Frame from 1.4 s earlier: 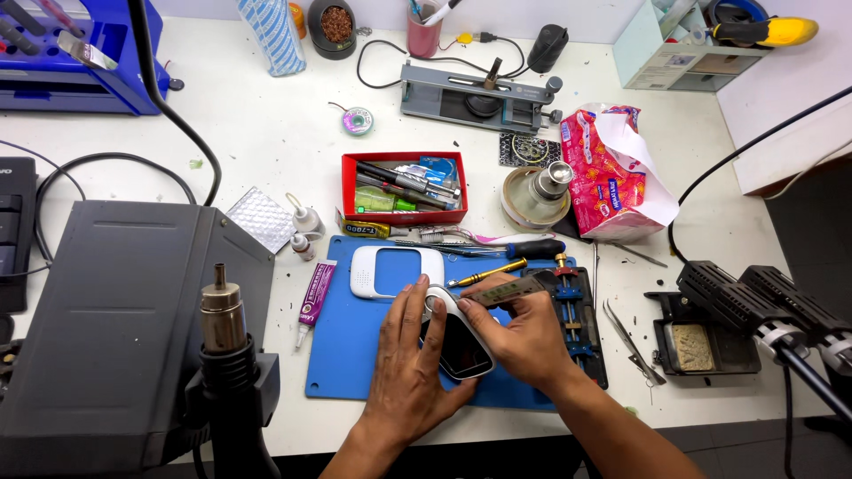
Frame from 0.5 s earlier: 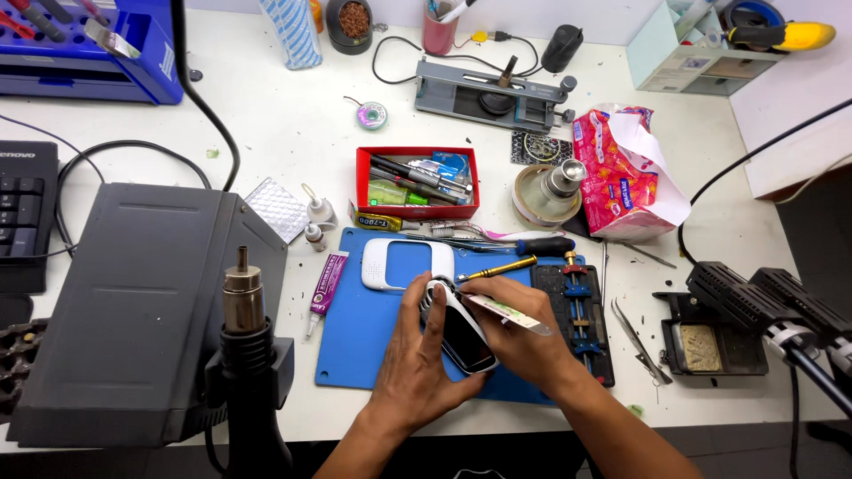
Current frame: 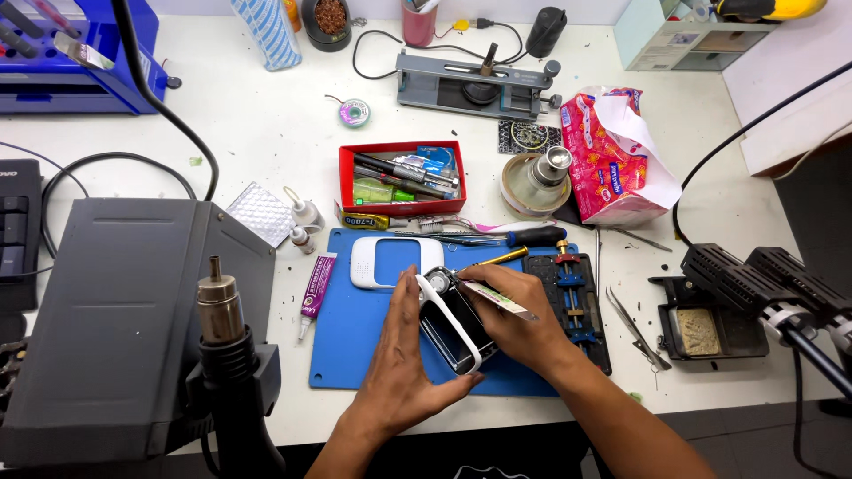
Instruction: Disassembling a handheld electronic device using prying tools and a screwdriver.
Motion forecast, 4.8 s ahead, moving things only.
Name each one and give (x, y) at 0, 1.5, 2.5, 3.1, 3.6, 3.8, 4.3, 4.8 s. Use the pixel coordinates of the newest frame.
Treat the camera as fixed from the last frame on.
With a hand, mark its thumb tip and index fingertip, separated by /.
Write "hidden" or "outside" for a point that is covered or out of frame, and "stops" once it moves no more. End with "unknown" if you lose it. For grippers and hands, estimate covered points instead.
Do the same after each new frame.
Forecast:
handheld device body with black screen: (459, 323) (433, 327) stops
white front cover with screen window: (449, 323) (354, 329) (348, 324) (343, 322) (354, 324) (359, 324) (363, 328) (367, 335)
flat metal pry blade with label: (501, 299) (437, 255) hidden (408, 258) stops
small silver button pad: (439, 282) (433, 287) (418, 296) (429, 289) (420, 309) (409, 311) (405, 309) (407, 318)
left hand: (477, 375)/(414, 278) (328, 339)/(345, 283) (308, 334)/(336, 282) (285, 336)/(336, 277) (293, 332)/(351, 278) (299, 332)/(358, 276) (307, 333)/(363, 279) (309, 339)/(370, 283)
right hand: (463, 288)/(457, 281) (478, 287)/(485, 286) (431, 299)/(423, 280) (438, 301)/(424, 283) (426, 312)/(417, 304) (422, 310)/(421, 303) (416, 303)/(411, 295) (413, 305)/(415, 296)

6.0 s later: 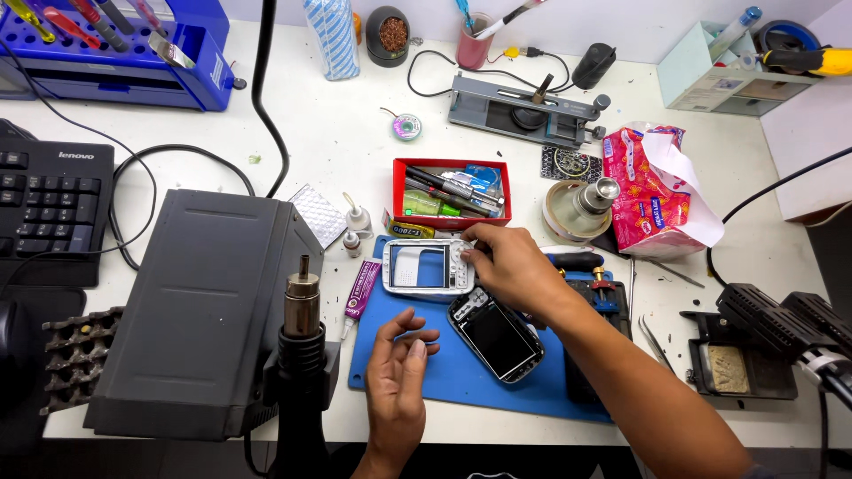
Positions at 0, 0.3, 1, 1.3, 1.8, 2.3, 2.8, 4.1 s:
handheld device body with black screen: (495, 335) (495, 335) (495, 335) (488, 327) (493, 343) (499, 335) (476, 338) (474, 326)
left hand: (417, 347)/(414, 314) (433, 347)/(429, 314) (435, 345)/(430, 312) (437, 345)/(432, 311) (436, 343)/(432, 310) (442, 327)/(471, 311) (432, 324)/(465, 303) (446, 323)/(456, 304)
right hand: (465, 253)/(463, 242) (457, 245)/(456, 236) (488, 363)/(503, 293) (480, 374)/(501, 301) (489, 381)/(509, 316) (496, 377)/(509, 299) (469, 380)/(487, 310) (468, 378)/(480, 310)

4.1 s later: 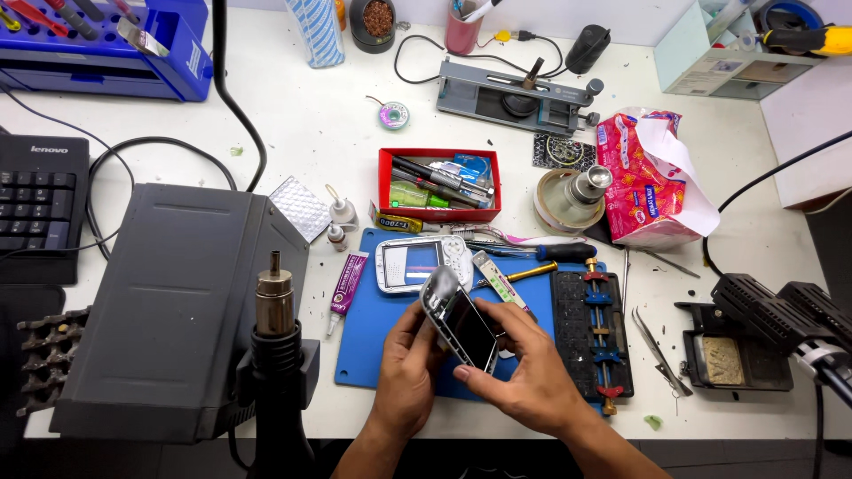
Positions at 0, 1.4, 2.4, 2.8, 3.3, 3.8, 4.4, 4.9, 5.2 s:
handheld device body with black screen: (461, 321) (464, 322) (453, 326) (441, 328) (447, 334) (452, 335) stops
gold precision screwdriver: (526, 273) (526, 273) (526, 273) (526, 273) (526, 273) (550, 266) (540, 269) (531, 309) (540, 320)
left hand: (436, 316)/(447, 296) (451, 323)/(464, 305) (410, 321)/(433, 310) (419, 339)/(388, 301) (429, 347)/(392, 313) (450, 368)/(403, 298) (501, 317)/(478, 275) (473, 376)/(429, 302) (451, 369)/(409, 300)
right hand: (459, 373)/(472, 302) (488, 359)/(477, 307) (449, 371)/(479, 297) (446, 374)/(472, 287) (477, 365)/(475, 291) (544, 284)/(525, 258) (538, 277)/(545, 272) (536, 319)/(534, 314) (540, 326)/(544, 324)

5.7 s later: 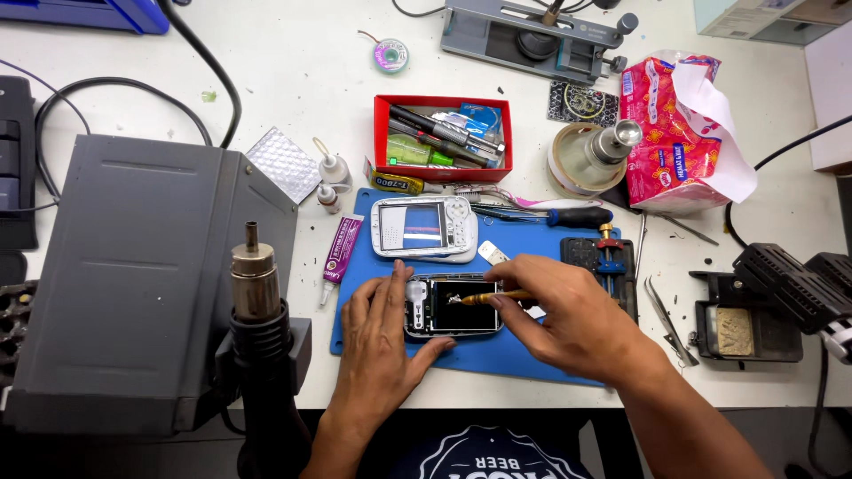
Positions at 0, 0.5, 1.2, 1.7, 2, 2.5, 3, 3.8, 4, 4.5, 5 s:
gold precision screwdriver: (493, 297) (465, 276) (450, 276) (433, 275) hidden hidden hidden (429, 283) (432, 281) (440, 276) (442, 275)
right hand: (494, 300)/(488, 283) (468, 280)/(460, 260) (457, 277)/(447, 258) (436, 276)/(457, 271) (433, 287)/(404, 278) (433, 282)/(425, 265) (434, 288)/(432, 272) (437, 281)/(455, 270) (440, 282)/(451, 270) stops

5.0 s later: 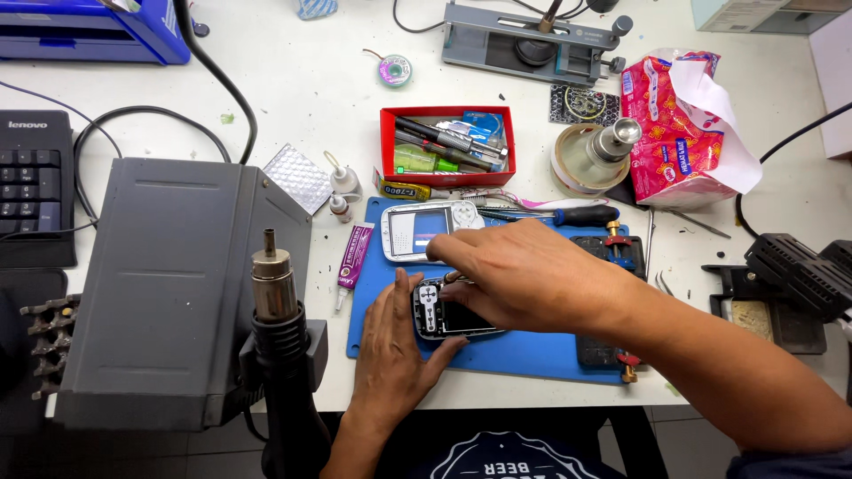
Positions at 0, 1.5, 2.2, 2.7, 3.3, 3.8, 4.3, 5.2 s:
gold precision screwdriver: (451, 277) (465, 274) (473, 284) (465, 302) (465, 307) (461, 315) (440, 334) (440, 350)
left hand: (462, 338)/(399, 273) (419, 312)/(419, 308) (457, 342)/(421, 280) (454, 334)/(417, 274) (453, 335)/(418, 275) (454, 336)/(417, 274) (451, 333)/(419, 279) (450, 334)/(426, 276)
right hand: (448, 284)/(457, 270) (469, 263)/(473, 265) (474, 274)/(470, 266) (461, 302)/(455, 288) (468, 305)/(460, 294) (467, 313)/(460, 304) (435, 346)/(462, 342) (445, 373)/(436, 372)

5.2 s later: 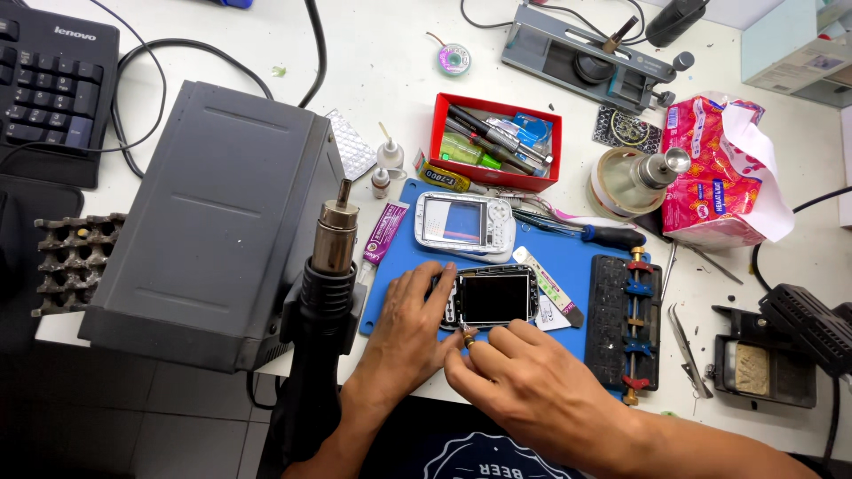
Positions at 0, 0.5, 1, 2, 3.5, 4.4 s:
gold precision screwdriver: (469, 339) (463, 336) hidden hidden (476, 327) (500, 314)
right hand: (470, 363)/(460, 361) (471, 356)/(473, 361) (470, 349)/(485, 352) (479, 349)/(487, 348) (491, 342)/(488, 330) (508, 322)/(514, 316)

